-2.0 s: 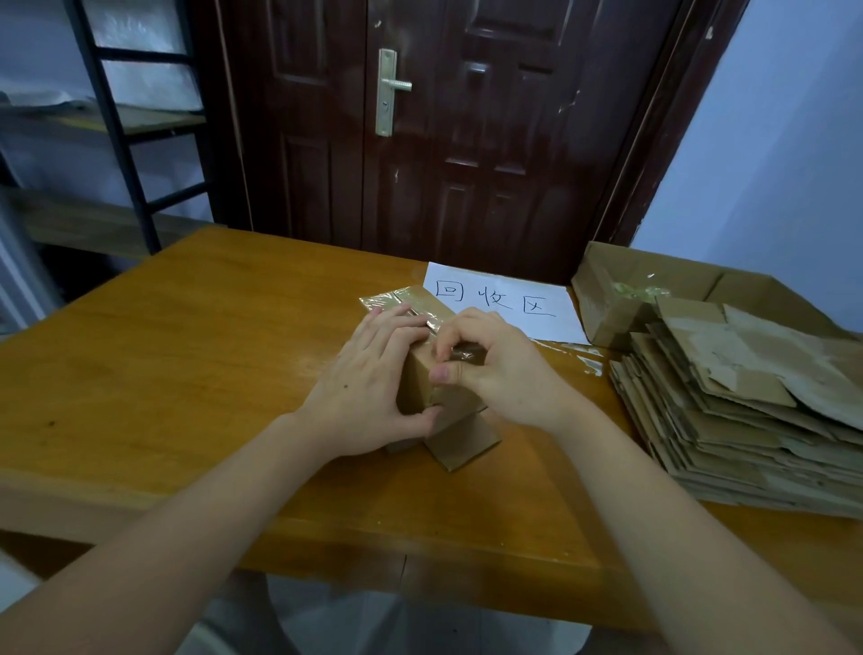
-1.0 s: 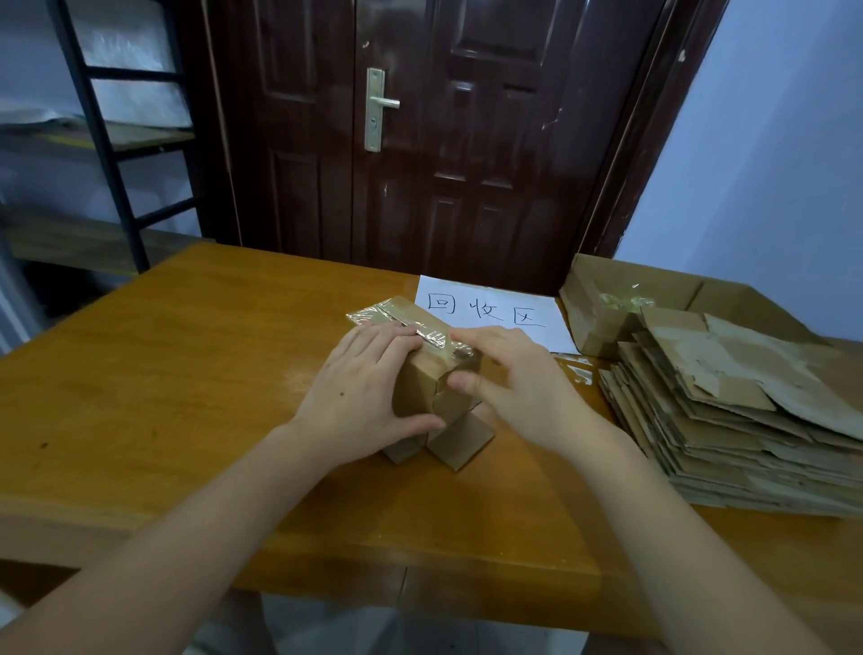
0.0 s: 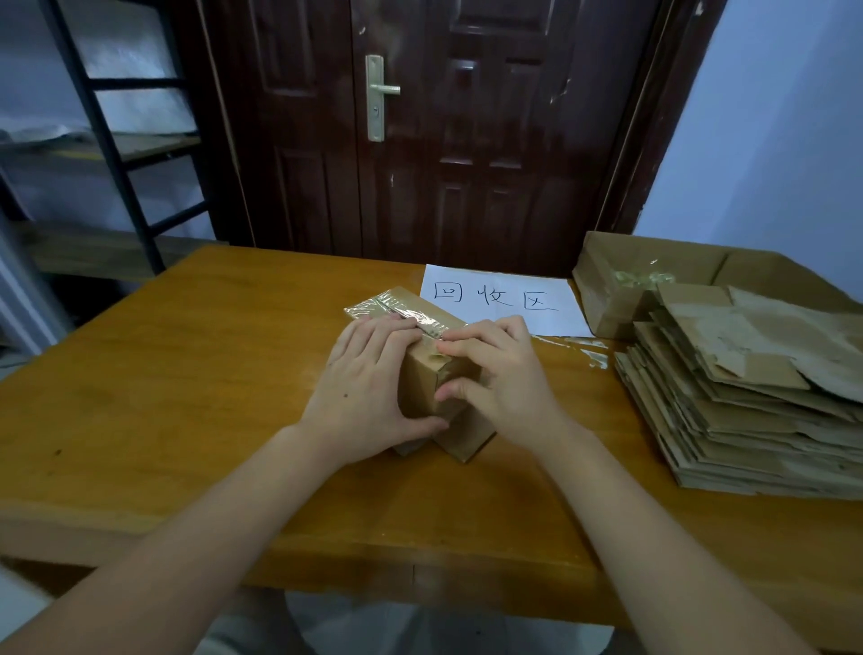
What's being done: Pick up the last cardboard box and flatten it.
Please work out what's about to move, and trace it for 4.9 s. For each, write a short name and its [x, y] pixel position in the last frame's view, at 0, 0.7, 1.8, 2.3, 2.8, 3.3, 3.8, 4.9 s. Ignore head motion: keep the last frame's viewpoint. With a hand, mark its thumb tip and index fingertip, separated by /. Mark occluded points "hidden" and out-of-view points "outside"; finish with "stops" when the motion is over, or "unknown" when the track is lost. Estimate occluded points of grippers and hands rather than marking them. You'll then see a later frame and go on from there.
left hand: [452, 419]/[420, 334] [452, 418]/[419, 334] [450, 418]/[419, 334] [451, 418]/[418, 333] [449, 415]/[419, 334] [432, 418]/[409, 328] [422, 418]/[408, 327] [436, 414]/[408, 328]
right hand: [434, 386]/[438, 341] [449, 352]/[441, 342] [460, 371]/[443, 342] [459, 361]/[445, 341] [453, 378]/[444, 347] [437, 376]/[429, 344] [435, 373]/[422, 343] [442, 376]/[421, 348]

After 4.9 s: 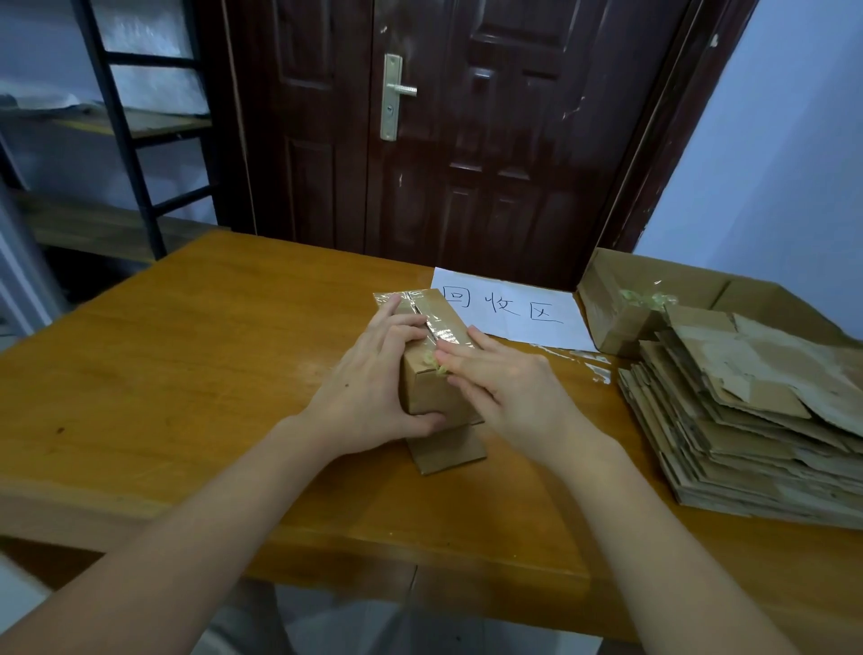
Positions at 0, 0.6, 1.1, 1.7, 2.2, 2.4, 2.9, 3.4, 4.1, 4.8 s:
right hand: [457, 380]/[438, 351] [457, 369]/[447, 357] [452, 376]/[443, 363] [462, 370]/[452, 368] [467, 365]/[450, 336] [470, 362]/[480, 295] [491, 357]/[476, 359] [472, 379]/[470, 342] [486, 366]/[474, 348] [495, 363]/[483, 360]

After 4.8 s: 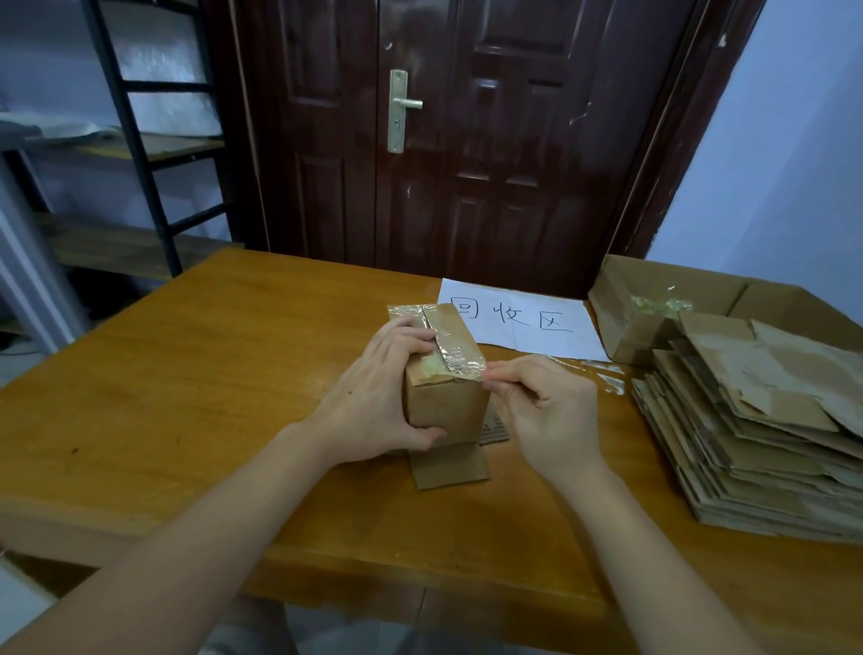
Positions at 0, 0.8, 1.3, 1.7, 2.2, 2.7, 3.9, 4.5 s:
small brown cardboard box: [441, 390] [438, 386] [441, 388] [445, 387] [445, 387] [445, 387] [450, 382] [483, 396]
strip of clear packing tape: [448, 346] [446, 343] [447, 345] [451, 345] [454, 344] [453, 345] [456, 329] [470, 362]
left hand: [447, 434]/[432, 344] [447, 429]/[429, 336] [458, 426]/[434, 339] [453, 432]/[443, 338] [455, 433]/[447, 339] [453, 427]/[442, 340] [433, 408]/[429, 315] [462, 416]/[451, 332]
right hand: [501, 377]/[489, 375] [477, 384]/[477, 363] [499, 379]/[487, 371] [502, 386]/[487, 355] [499, 385]/[486, 375] [499, 387]/[487, 370] [472, 372]/[455, 357] [475, 361]/[475, 362]

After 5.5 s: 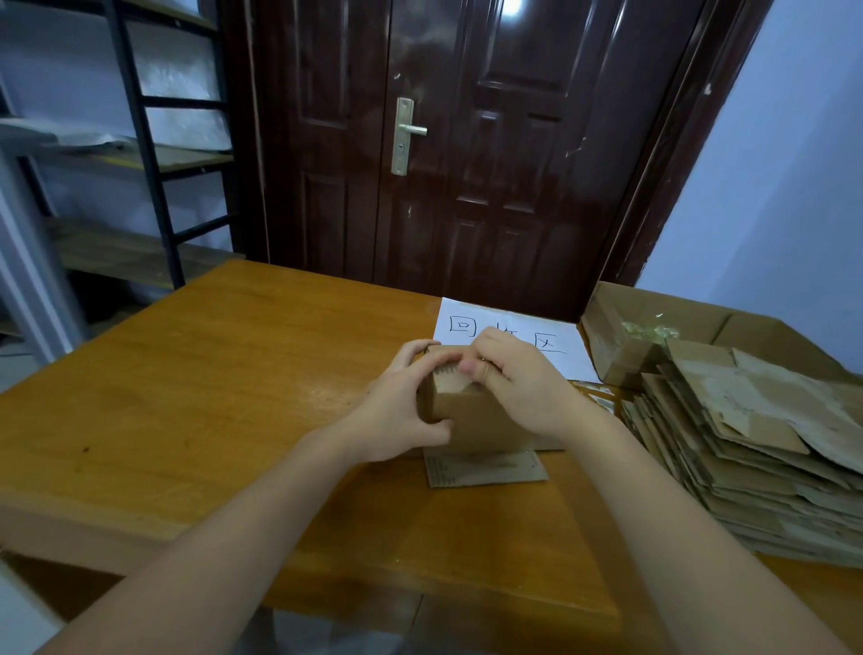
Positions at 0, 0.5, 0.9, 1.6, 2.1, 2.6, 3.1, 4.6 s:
strip of clear packing tape: [467, 371] [464, 367] [463, 364] [463, 386] [468, 394] [497, 363] [472, 368] [483, 366]
left hand: [458, 427]/[466, 353] [459, 426]/[462, 351] [458, 427]/[463, 353] [456, 426]/[464, 354] [455, 423]/[462, 353] [445, 419]/[465, 354] [477, 378]/[468, 345] [470, 406]/[456, 350]
right hand: [462, 360]/[469, 378] [453, 363]/[456, 347] [460, 374]/[449, 329] [469, 389]/[464, 390] [487, 389]/[481, 396] [504, 357]/[500, 356] [477, 362]/[465, 362] [483, 356]/[504, 368]

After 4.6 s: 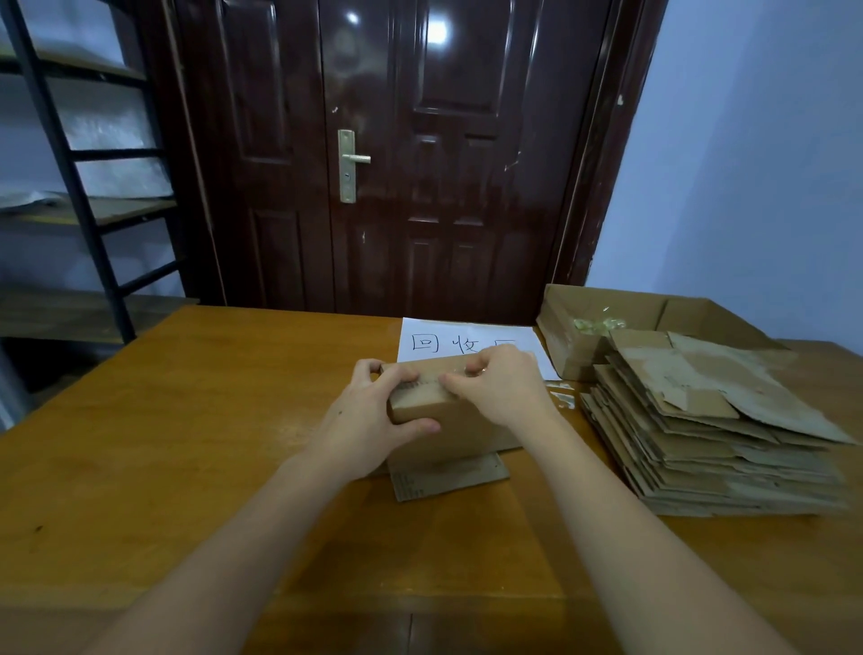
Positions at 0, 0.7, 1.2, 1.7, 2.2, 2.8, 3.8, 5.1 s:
strip of clear packing tape: [444, 380] [467, 372] [490, 366] [490, 362] [491, 361] [489, 368] [499, 372] [489, 390]
left hand: [436, 420]/[416, 368] [448, 422]/[424, 374] [481, 410]/[455, 354] [481, 409]/[454, 356] [479, 410]/[449, 358] [477, 408]/[449, 355] [477, 418]/[449, 355] [495, 428]/[451, 393]
right hand: [442, 370]/[464, 379] [472, 362]/[468, 376] [498, 364]/[497, 378] [495, 367]/[500, 383] [506, 357]/[507, 380] [498, 379]/[496, 379] [515, 385]/[509, 381] [486, 395]/[484, 392]

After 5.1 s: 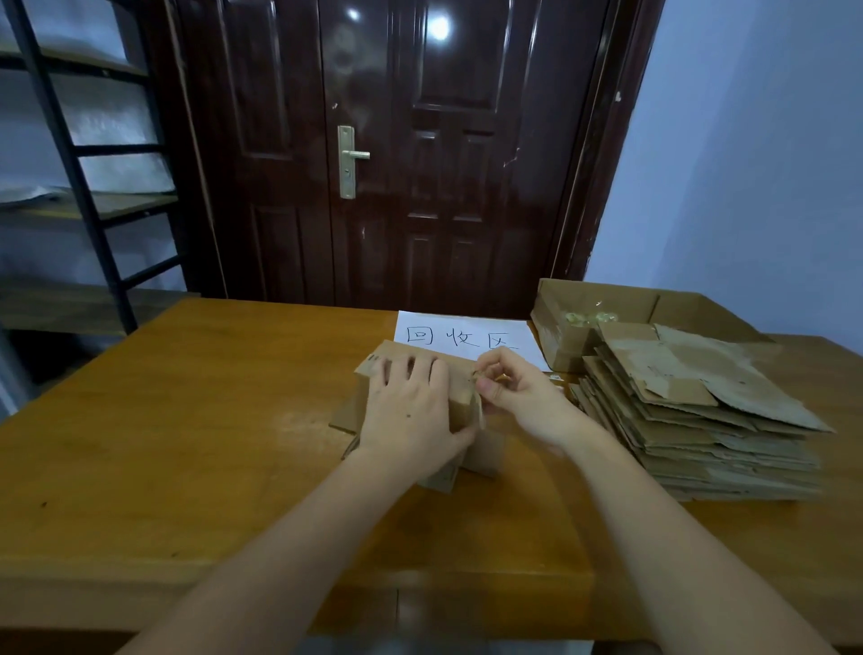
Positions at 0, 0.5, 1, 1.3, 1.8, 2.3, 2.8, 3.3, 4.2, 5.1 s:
strip of clear packing tape: [476, 377] [486, 363] [475, 377] [474, 367] [500, 339] [476, 367] [546, 294] hidden hidden hidden
left hand: [481, 414]/[440, 381] [483, 417]/[447, 384] [477, 420]/[444, 387] [479, 418]/[447, 382] [475, 423]/[442, 391] [476, 425]/[443, 388] [476, 424]/[442, 391] [493, 425]/[445, 385] [451, 389]/[455, 347] [415, 422]/[426, 405]
right hand: [472, 383]/[470, 379] [491, 367]/[499, 357] [484, 374]/[466, 364] [465, 368]/[464, 362] [510, 340]/[500, 328] [474, 357]/[464, 362] [545, 292]/[543, 286] [579, 312]/[574, 315] [490, 317]/[489, 296] [464, 423]/[442, 386]

